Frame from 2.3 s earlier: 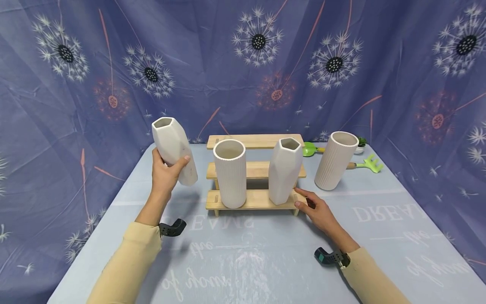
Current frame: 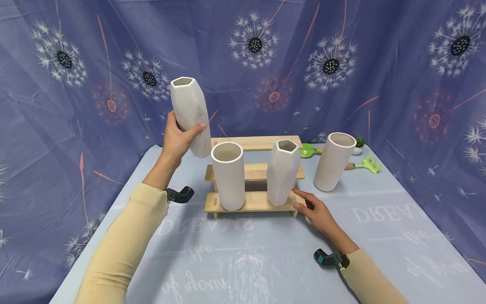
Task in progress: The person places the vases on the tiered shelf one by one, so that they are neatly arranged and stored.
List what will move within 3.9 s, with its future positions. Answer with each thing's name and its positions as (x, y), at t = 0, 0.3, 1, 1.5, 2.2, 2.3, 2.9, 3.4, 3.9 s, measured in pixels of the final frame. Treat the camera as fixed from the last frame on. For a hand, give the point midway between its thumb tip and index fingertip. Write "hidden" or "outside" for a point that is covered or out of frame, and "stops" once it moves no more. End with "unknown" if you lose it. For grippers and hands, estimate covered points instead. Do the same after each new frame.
tall white faceted vase: (191, 117) (196, 113) (204, 111) (212, 109) (219, 110) (220, 110) (223, 110) stops
left hand: (193, 116) (196, 112) (205, 109) (213, 109) (219, 109) (220, 109) (223, 110) stops

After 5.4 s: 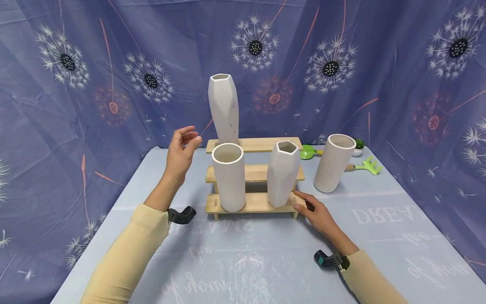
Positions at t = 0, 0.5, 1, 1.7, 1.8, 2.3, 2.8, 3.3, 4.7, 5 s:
left hand: (195, 132) (191, 151) (193, 171) (203, 194) (204, 196) (210, 201) (213, 204) stops
right hand: (297, 200) (297, 200) (297, 200) (296, 200) (296, 200) (296, 200) (296, 199) (296, 199) (307, 196) (318, 195)

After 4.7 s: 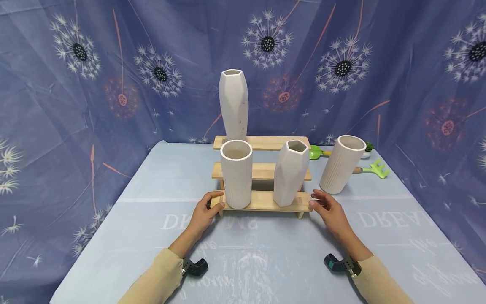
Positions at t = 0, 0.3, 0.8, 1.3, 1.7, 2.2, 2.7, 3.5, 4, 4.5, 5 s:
white ribbed cylindrical vase: (342, 165) (342, 165) (342, 165) (342, 165) (342, 165) (342, 165) (342, 165) (342, 165) (342, 165) (346, 165) (350, 159)
right hand: (314, 197) (325, 196) (340, 192) (347, 187) (349, 180) (347, 175) (343, 173) (342, 172) (342, 172) (346, 173) (349, 169)

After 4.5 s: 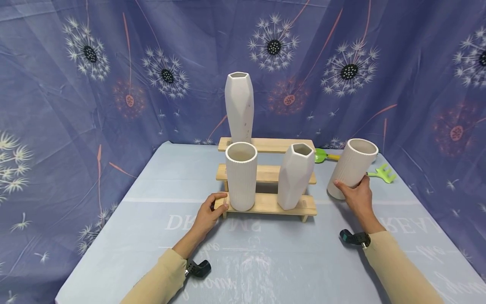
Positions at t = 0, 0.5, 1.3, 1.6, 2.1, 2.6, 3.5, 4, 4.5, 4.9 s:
white ribbed cylindrical vase: (352, 169) (356, 163) (359, 146) (357, 137) (348, 124) (336, 116) (319, 113) (311, 113) (303, 114) (299, 114)
right hand: (352, 177) (354, 172) (356, 153) (353, 146) (343, 133) (332, 124) (314, 121) (306, 121) (298, 122) (295, 121)

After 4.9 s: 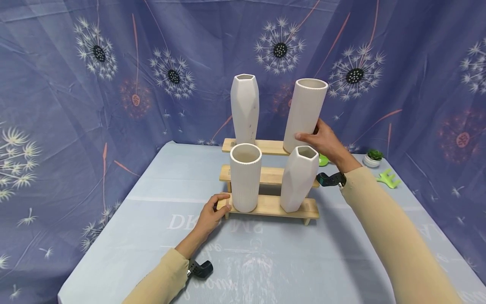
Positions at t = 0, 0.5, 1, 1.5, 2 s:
right hand: (300, 124) (299, 125) (303, 128) (317, 130) (327, 141)

